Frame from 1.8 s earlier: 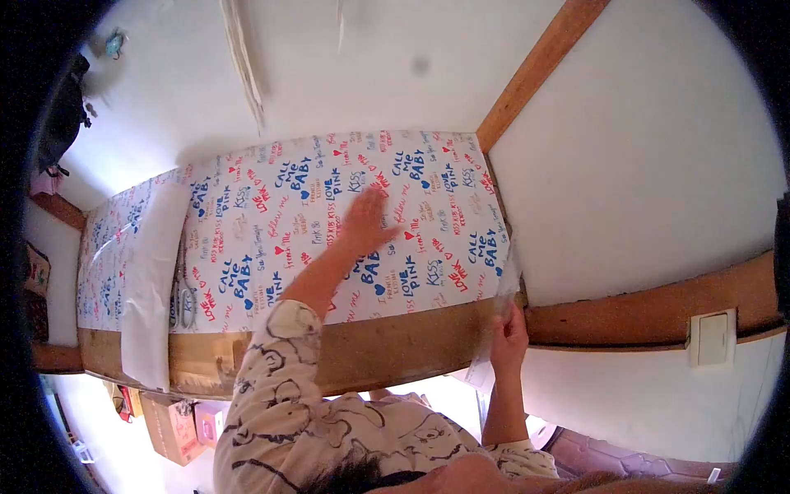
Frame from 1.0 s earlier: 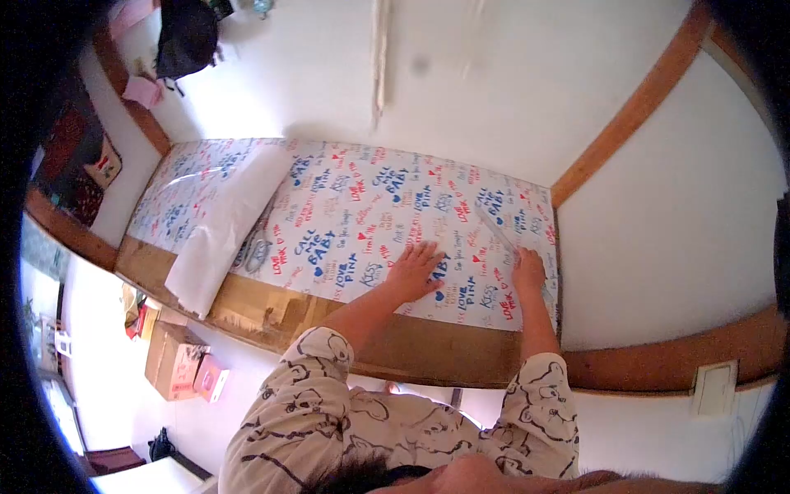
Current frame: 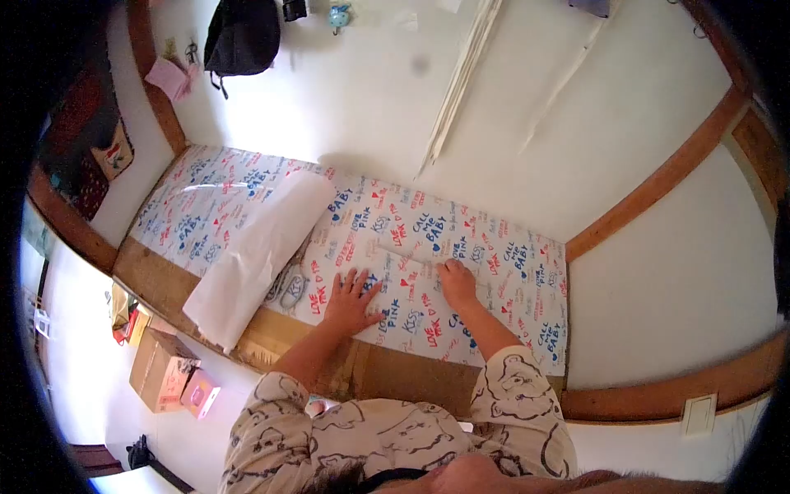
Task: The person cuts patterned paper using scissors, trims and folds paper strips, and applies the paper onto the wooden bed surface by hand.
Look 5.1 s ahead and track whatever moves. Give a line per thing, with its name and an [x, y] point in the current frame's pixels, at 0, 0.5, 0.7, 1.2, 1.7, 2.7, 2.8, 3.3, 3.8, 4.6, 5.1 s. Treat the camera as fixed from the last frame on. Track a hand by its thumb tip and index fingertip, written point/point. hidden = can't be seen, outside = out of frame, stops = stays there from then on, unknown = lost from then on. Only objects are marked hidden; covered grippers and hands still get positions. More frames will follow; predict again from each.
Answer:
white backing paper sheet: [257, 257] [257, 257] [257, 257] [257, 257] [257, 257] [348, 270] [387, 281] [416, 305] stops
clear plastic ruler: [426, 264] [449, 204] [442, 198] [371, 235] [495, 298] [477, 317] [482, 312] stops
left hand: [383, 312]/[378, 279] [384, 311]/[379, 279] [383, 310]/[378, 279] [381, 311]/[376, 279] [288, 299]/[266, 262] [317, 320]/[314, 298] [358, 321]/[352, 305] [261, 240]/[255, 218] [210, 213]/[206, 192] [205, 295]/[207, 278] [202, 432]/[209, 427]
right hand: [445, 272]/[443, 265] [454, 212]/[452, 206] [439, 210]/[438, 202] [379, 243]/[377, 236] [495, 319]/[502, 308] [446, 347]/[463, 333] [428, 349]/[445, 334] [329, 344]/[346, 328] [269, 391]/[281, 383] [273, 472]/[285, 468] outside

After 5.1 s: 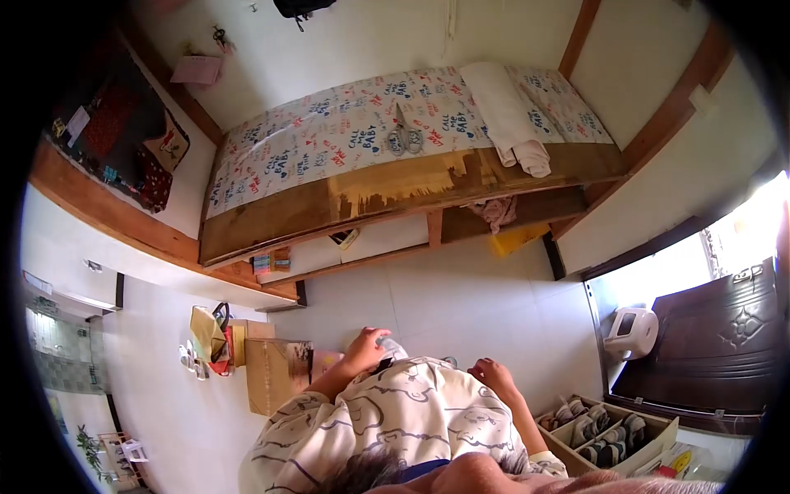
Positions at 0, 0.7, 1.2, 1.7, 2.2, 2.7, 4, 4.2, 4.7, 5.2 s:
white backing paper sheet: [504, 116] [504, 116] [504, 116] [504, 116] [504, 112] [495, 107] [388, 118] [386, 130] [357, 146] [353, 146]
curled strip of patterned paper: hidden hidden hidden hidden hidden hidden [337, 141] [334, 148] [308, 156] [303, 162]
white-handled scissors: [402, 132] [402, 132] [402, 132] [402, 132] [402, 132] [402, 132] hidden hidden [403, 128] [424, 120]
left hand: [383, 342]/[388, 330] [307, 446]/[335, 454] [300, 362]/[322, 341] [312, 324]/[311, 316] [439, 152]/[435, 143] [498, 129]/[495, 131] [348, 158]/[335, 158] [339, 168]/[332, 164] [316, 177]/[314, 174] [303, 182]/[313, 182]
right hand: [470, 369]/[476, 370] [398, 338]/[403, 331] [393, 307]/[398, 299] [527, 170]/[533, 162] [527, 127]/[542, 132] [505, 125]/[514, 129] [438, 129]/[440, 110] [429, 140]/[437, 129] [400, 139]/[403, 129] [413, 127]/[423, 122]

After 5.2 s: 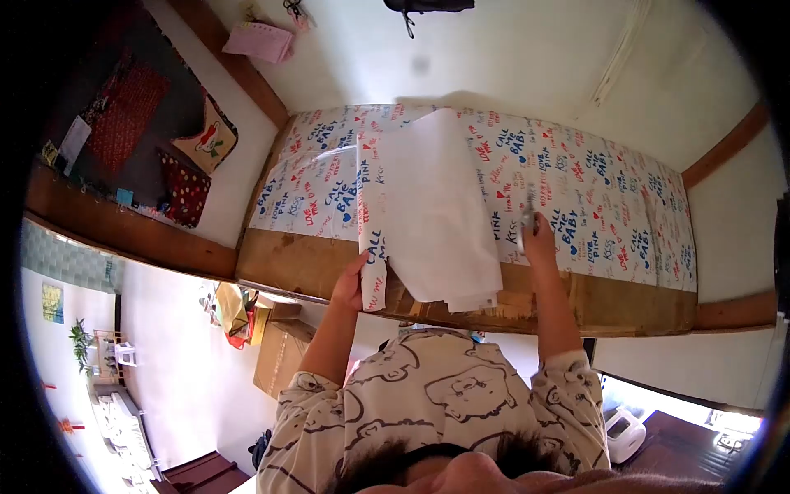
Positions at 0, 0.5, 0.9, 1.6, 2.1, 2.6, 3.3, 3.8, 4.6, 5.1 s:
white backing paper sheet: [438, 210] [448, 208] [450, 206] [452, 203] [452, 203] [453, 202] [452, 193] [453, 191] [455, 214] [456, 227]
curled strip of patterned paper: [372, 220] [378, 221] [378, 221] [377, 221] [377, 226] [376, 226] [369, 229] [361, 230] [361, 236] [361, 240]
white-handled scissors: [531, 212] [446, 304] [429, 299] [421, 286] [418, 272] [413, 260] [407, 230] [399, 225] [391, 185] [400, 165]
left hand: [366, 249]/[378, 247] [375, 245]/[398, 248] [380, 243]/[409, 240] [384, 245]/[414, 240] [382, 247]/[413, 243] [383, 251]/[409, 248] [384, 259]/[408, 254] [380, 263]/[405, 254] unknown
right hand: [516, 220]/[528, 212] [470, 297]/[433, 314] [436, 294]/[418, 315] [424, 272]/[412, 305] [415, 266]/[407, 285] [406, 249]/[397, 270] [398, 211]/[387, 243] [386, 204]/[383, 237] [375, 166]/[382, 200] [385, 141]/[391, 160]

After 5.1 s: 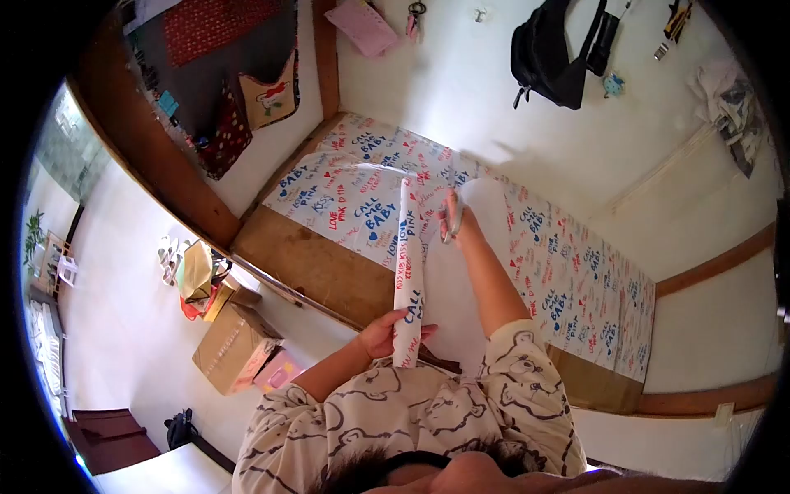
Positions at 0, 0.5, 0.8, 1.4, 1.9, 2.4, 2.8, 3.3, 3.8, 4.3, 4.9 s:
white backing paper sheet: [454, 278] [454, 278] [454, 278] [470, 280] [442, 319] [374, 336] [399, 366] [508, 486] outside hidden hidden
curled strip of patterned paper: [409, 269] [407, 261] [424, 266] [404, 285] stops
white-handled scissors: [449, 210] [556, 312] [553, 332] stops
left hand: [404, 307]/[424, 309] [397, 305]/[380, 295] [405, 306]/[397, 285] [483, 350]/[458, 314] [400, 407]/[409, 399] [358, 399]/[369, 385] [403, 401]/[413, 394] [458, 432]/[460, 427] [470, 437]/[472, 431] [444, 439]/[443, 431] [406, 406]/[408, 398]
right hand: [449, 184]/[440, 201] [549, 327]/[568, 317] [540, 327]/[552, 317] [488, 354]/[488, 332] [428, 416]/[435, 396] [402, 456]/[406, 438] [431, 476]/[439, 463] outside outside [556, 472]/[554, 468] [488, 446]/[494, 438]

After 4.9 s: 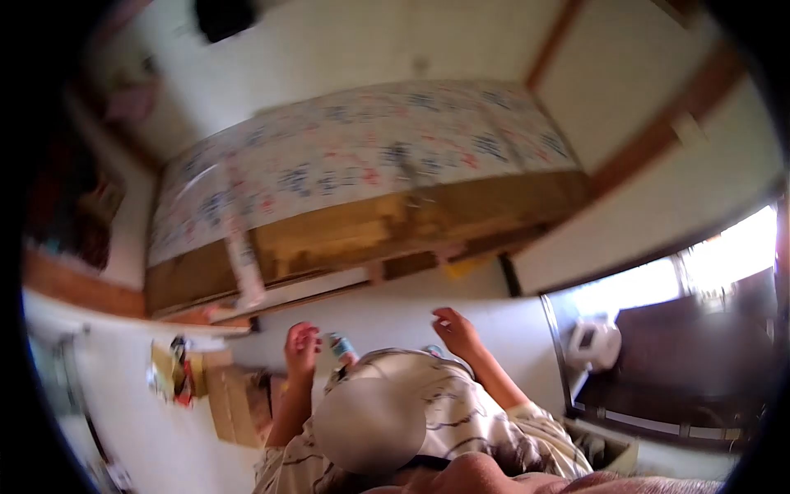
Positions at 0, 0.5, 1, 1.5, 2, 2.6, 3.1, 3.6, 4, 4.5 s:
curled strip of patterned paper: [239, 237] [229, 235] [234, 249] [241, 263] [248, 262] [252, 264] [252, 265] [245, 260] [260, 248] [269, 235]
left hand: [311, 330]/[309, 322] [256, 289]/[233, 268] [236, 307]/[231, 279] [259, 351]/[244, 319] [251, 300]/[258, 303] [252, 291]/[260, 293] [250, 290]/[260, 291] [237, 293]/[253, 289] [236, 272]/[265, 274] [257, 266]/[268, 268]
right hand: [434, 322]/[436, 310] [307, 312]/[308, 303] [297, 304]/[297, 296] [268, 283]/[254, 266] [260, 288]/[239, 276] [264, 289]/[243, 275] [263, 288]/[244, 275] [268, 269]/[265, 260] [254, 260]/[260, 254] [259, 245]/[268, 238]

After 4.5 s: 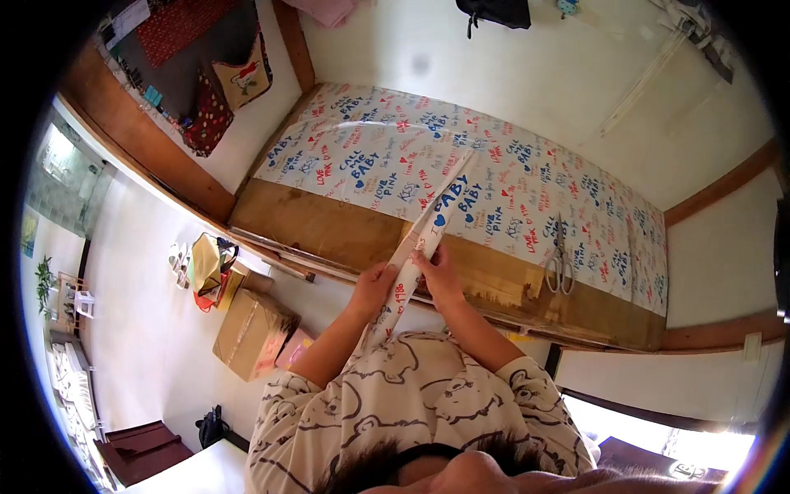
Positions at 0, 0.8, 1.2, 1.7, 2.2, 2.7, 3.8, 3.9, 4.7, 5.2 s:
curled strip of patterned paper: [420, 241] [420, 241] [412, 243] [413, 252] [446, 260] [437, 247] [424, 214] [427, 210] [407, 224] [406, 223]
white-handled scissors: [559, 259] [559, 259] [559, 259] [559, 259] [559, 259] [559, 259] [559, 259] [560, 258] [543, 264] [515, 284]
left hand: [395, 265]/[402, 271] [390, 237]/[395, 243] [370, 225]/[375, 234] [372, 240]/[369, 246] [412, 274]/[408, 254] [421, 272]/[419, 251] [402, 240]/[413, 219] [409, 249]/[420, 229] [391, 263]/[397, 264] [343, 239]/[332, 223]
right hand: [414, 251]/[420, 245] [436, 228]/[449, 221] [446, 225]/[454, 217] [461, 218]/[455, 219] [479, 212]/[460, 213] [492, 235]/[474, 228] [548, 281]/[558, 270] [553, 278]/[565, 267] [549, 271]/[539, 267] [514, 293]/[518, 288]

